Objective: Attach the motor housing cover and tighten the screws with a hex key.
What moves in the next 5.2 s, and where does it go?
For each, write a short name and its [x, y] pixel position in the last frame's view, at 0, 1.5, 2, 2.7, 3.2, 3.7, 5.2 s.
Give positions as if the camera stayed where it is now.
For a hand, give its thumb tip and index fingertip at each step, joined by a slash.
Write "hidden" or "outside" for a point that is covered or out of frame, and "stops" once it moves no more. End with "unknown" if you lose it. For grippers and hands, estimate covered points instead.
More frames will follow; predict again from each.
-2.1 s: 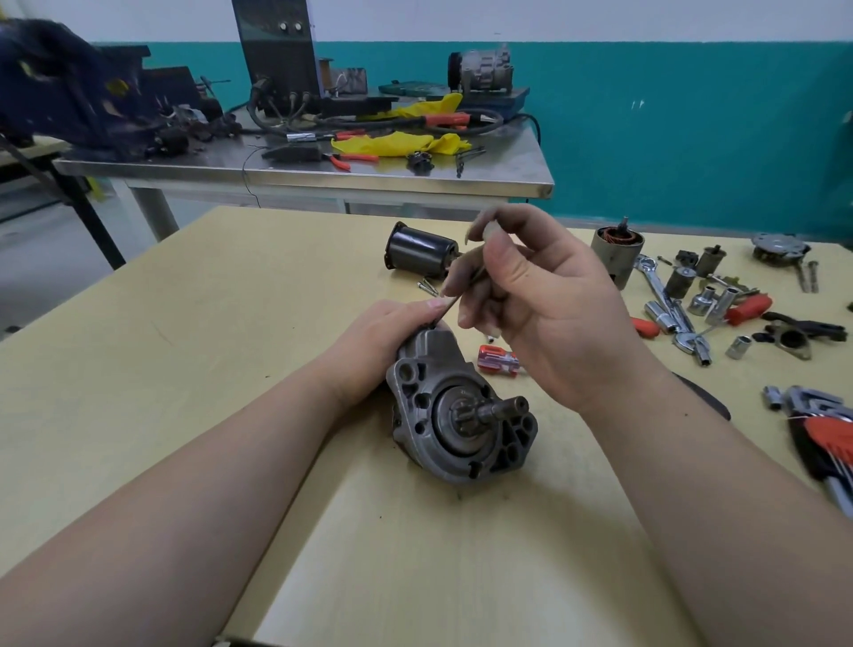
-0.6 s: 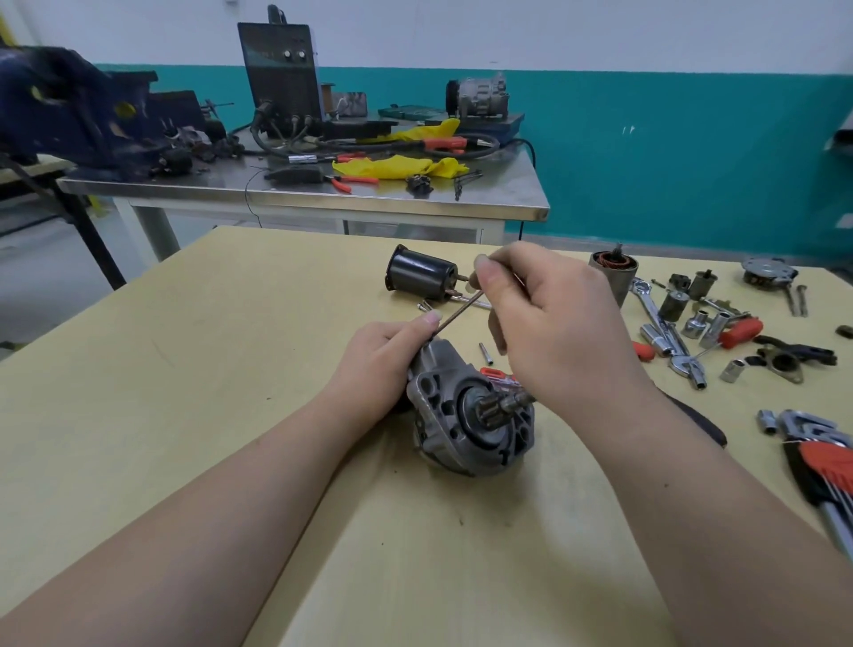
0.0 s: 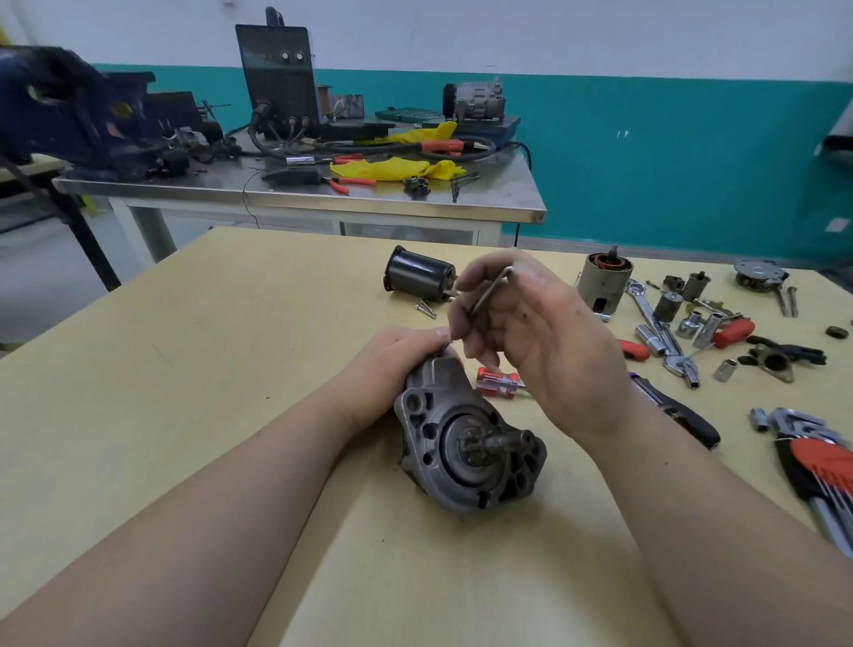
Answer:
grey starter motor drive housing with solenoid: [464, 434] [469, 431] [471, 416] [471, 418] [472, 418] [476, 409] [473, 419]
thin hex key: [485, 296] [471, 317] [471, 316] [470, 308] [460, 307] [462, 311] [472, 313]
left hand: [447, 334]/[458, 374] [457, 326]/[448, 377] [445, 314]/[428, 369] [448, 312]/[431, 370] [445, 315]/[432, 369] [445, 314]/[424, 367] [455, 318]/[437, 363]
right hand: [511, 276]/[464, 298] [501, 272]/[474, 302] [491, 280]/[471, 296] [492, 257]/[476, 250] [472, 261]/[462, 238] [492, 252]/[475, 186] [496, 278]/[495, 294]

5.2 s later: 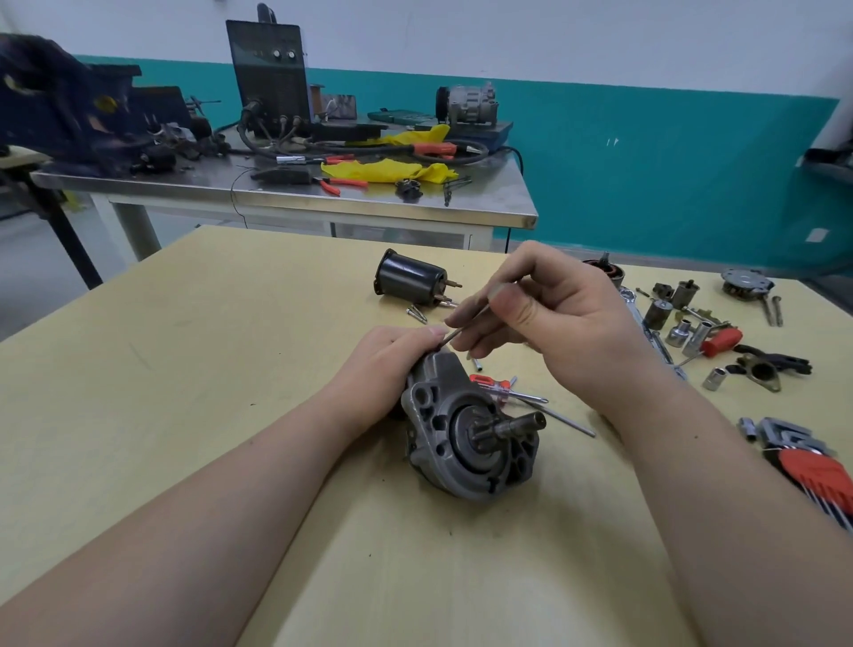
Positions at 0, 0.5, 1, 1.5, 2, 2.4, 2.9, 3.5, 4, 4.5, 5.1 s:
grey starter motor drive housing with solenoid: [464, 428] [456, 437] [449, 434] [440, 443] [440, 442] [422, 422] [399, 318] [383, 282] [368, 248] [284, 277] [309, 291]
thin hex key: [467, 324] [475, 326] [522, 276] [533, 347] [536, 354] [540, 362] [548, 378] stops
stubby red-handled screwdriver: [493, 388] [493, 388] [493, 388] [493, 388] [487, 389] [478, 370] [484, 374] [490, 378] stops
left hand: [447, 325]/[427, 371] [452, 333]/[431, 371] [438, 328]/[436, 379] [417, 344]/[434, 381] [415, 344]/[434, 383] [404, 305]/[416, 359] [378, 289]/[425, 310] [364, 282]/[417, 287] [330, 261]/[386, 266] [223, 240]/[328, 254] [233, 252]/[325, 257]
right hand: [489, 286]/[489, 302] [487, 290]/[485, 305] [552, 233]/[539, 245] [531, 352]/[509, 331] [478, 384]/[497, 376] [476, 379]/[489, 371] [443, 321]/[424, 309] [393, 370]/[416, 317] [374, 329]/[401, 276] [322, 296]/[317, 275] [404, 299]/[411, 251]

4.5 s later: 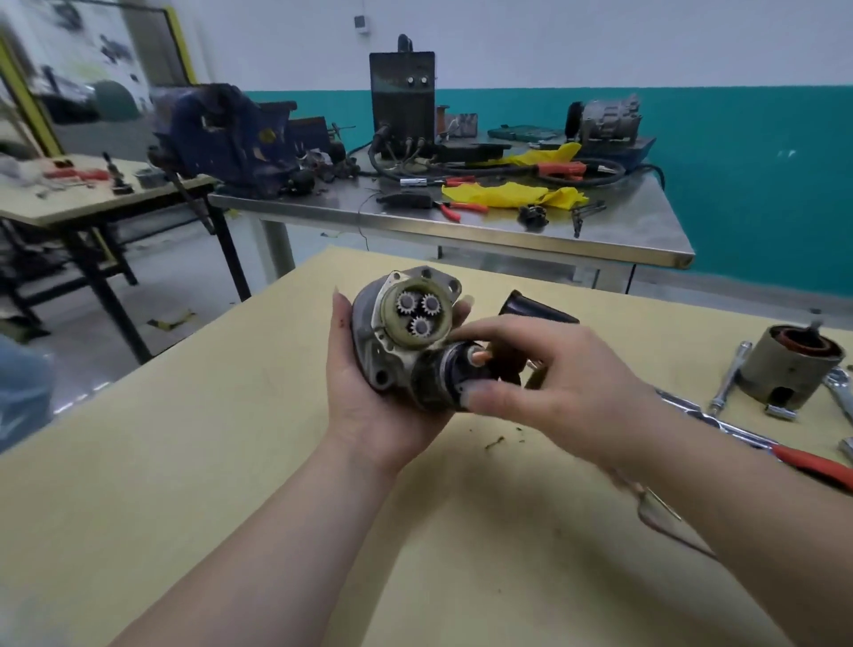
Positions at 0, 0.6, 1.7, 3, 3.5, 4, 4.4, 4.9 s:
grey starter motor drive housing with solenoid: [413, 334] [433, 343] [636, 475] [605, 487] [608, 492] [594, 488] stops
black cylindrical motor cover: [536, 315] [529, 314] [786, 495] [773, 493] [773, 489] [786, 497] [779, 503] [766, 502]
left hand: [356, 287]/[455, 301] [363, 298]/[453, 306] [644, 411]/[666, 397] [643, 447]/[664, 422] [650, 456]/[676, 431] [617, 438]/[670, 425] [624, 438]/[667, 430] [617, 444]/[664, 435]
right hand: [460, 377]/[451, 340] [525, 347]/[538, 293] outside/[825, 457] [806, 576]/outside [796, 559]/outside [829, 578]/outside [802, 580]/outside [767, 572]/outside

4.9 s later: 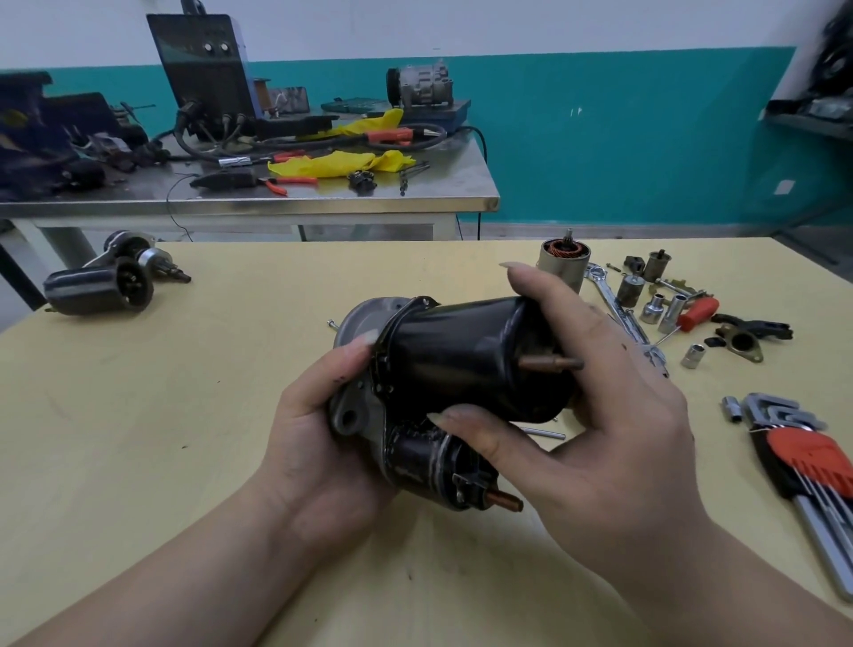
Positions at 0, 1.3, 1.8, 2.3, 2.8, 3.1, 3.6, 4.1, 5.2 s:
grey starter motor drive housing with solenoid: [373, 399] [368, 376] [374, 383] [372, 384] [364, 388] [345, 373] [362, 344] [403, 338] [295, 315]
black cylindrical motor cover: [469, 356] [488, 359] [492, 362] [477, 364] [458, 359] [438, 370] [435, 418] [386, 435] [342, 399]
left hand: [383, 351]/[434, 337] [390, 349]/[444, 330] [396, 355]/[445, 332] [323, 306]/[428, 317] [341, 292]/[424, 315] [331, 273]/[399, 312] [424, 272]/[435, 281] [501, 374]/[485, 218] [291, 391]/[312, 301]
right hand: [458, 405]/[521, 263] [492, 399]/[537, 295] [493, 393]/[539, 293] [472, 409]/[518, 306] [479, 376]/[526, 261] [464, 434]/[485, 316] [407, 485]/[414, 391] [327, 476]/[372, 380] [430, 284]/[423, 283]

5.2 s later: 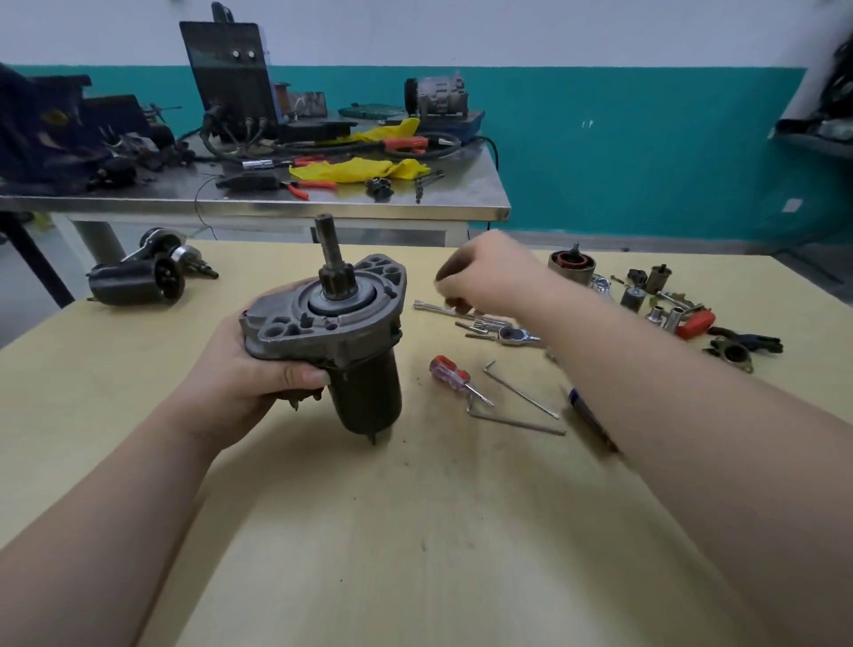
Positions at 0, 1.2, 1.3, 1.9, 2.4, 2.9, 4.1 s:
grey starter motor drive housing with solenoid: [327, 313] [279, 305] [280, 305] [294, 310] [365, 327] [364, 326] [356, 339]
black cylindrical motor cover: [365, 391] [320, 376] [320, 377] [332, 385] [400, 407] [392, 407] [398, 415]
socket head screw: [471, 328] [471, 328] [471, 328] [471, 328] [471, 328] [468, 327] [375, 317]
left hand: [323, 381]/[340, 302] [266, 358]/[299, 300] [269, 362]/[300, 301] [283, 359]/[315, 297] [365, 385]/[376, 305] [357, 391]/[363, 299] [387, 398]/[370, 286]
right hand: [446, 290]/[439, 288] [372, 312]/[382, 305] [374, 313]/[383, 308] [372, 325]/[367, 324] [491, 317]/[494, 321] [479, 325]/[477, 327] [398, 317]/[386, 301]

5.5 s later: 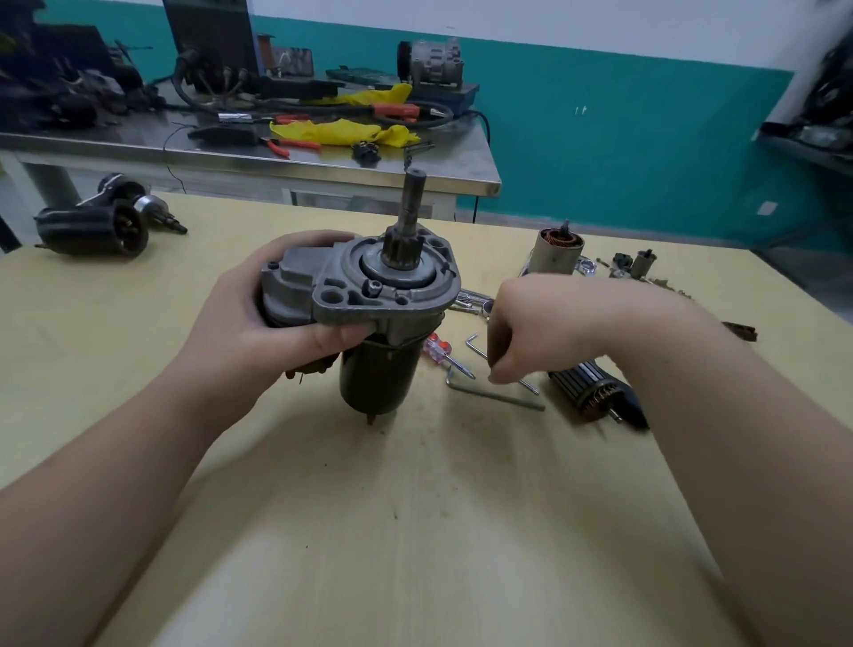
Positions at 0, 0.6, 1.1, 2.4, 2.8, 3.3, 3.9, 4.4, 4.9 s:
grey starter motor drive housing with solenoid: [369, 283] [364, 283] [367, 285] [356, 289] stops
thick hex key: [493, 395] [491, 390] [440, 169] [414, 185] [390, 192] [387, 187] [393, 193] [393, 191] [402, 196]
left hand: [360, 326]/[345, 235] [356, 325]/[343, 234] [358, 330]/[348, 240] [359, 332]/[354, 237] [361, 344]/[353, 231] [364, 336]/[352, 233] [369, 329]/[354, 233] [371, 322]/[353, 227] [371, 322]/[351, 238]
right hand: [486, 368]/[501, 368] [500, 396]/[500, 388] [434, 195]/[426, 177] [410, 205]/[401, 183] [374, 206]/[382, 195] [384, 205]/[363, 193] [376, 199]/[376, 199] [380, 207]/[378, 201] [382, 203]/[385, 202]

